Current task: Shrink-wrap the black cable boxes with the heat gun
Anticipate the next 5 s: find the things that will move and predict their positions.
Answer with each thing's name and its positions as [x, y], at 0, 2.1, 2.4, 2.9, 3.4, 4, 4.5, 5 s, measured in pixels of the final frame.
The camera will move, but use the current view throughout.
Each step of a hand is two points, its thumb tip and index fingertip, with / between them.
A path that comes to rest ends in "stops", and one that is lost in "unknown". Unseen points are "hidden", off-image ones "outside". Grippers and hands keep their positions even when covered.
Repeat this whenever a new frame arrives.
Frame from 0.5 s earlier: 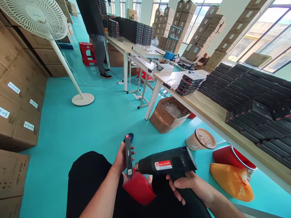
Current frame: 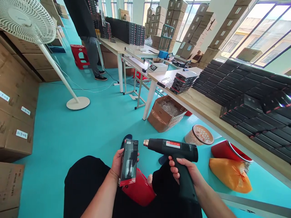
black heat gun: [180, 154] [152, 146] [160, 167] [152, 157] [157, 158] [162, 159] [158, 164] [168, 155]
black cable box: [129, 162] [130, 159] [130, 158] [130, 156] [130, 156] [128, 155] [120, 154] [121, 152]
left hand: [126, 149]/[136, 149] [126, 146]/[134, 145] [126, 145]/[134, 144] [127, 146]/[134, 147] [126, 145]/[135, 145] [124, 145]/[133, 144] [110, 151]/[116, 145] unknown
right hand: [176, 160]/[170, 158] [152, 162]/[151, 158] [167, 181]/[165, 178] [156, 177]/[157, 175] unknown

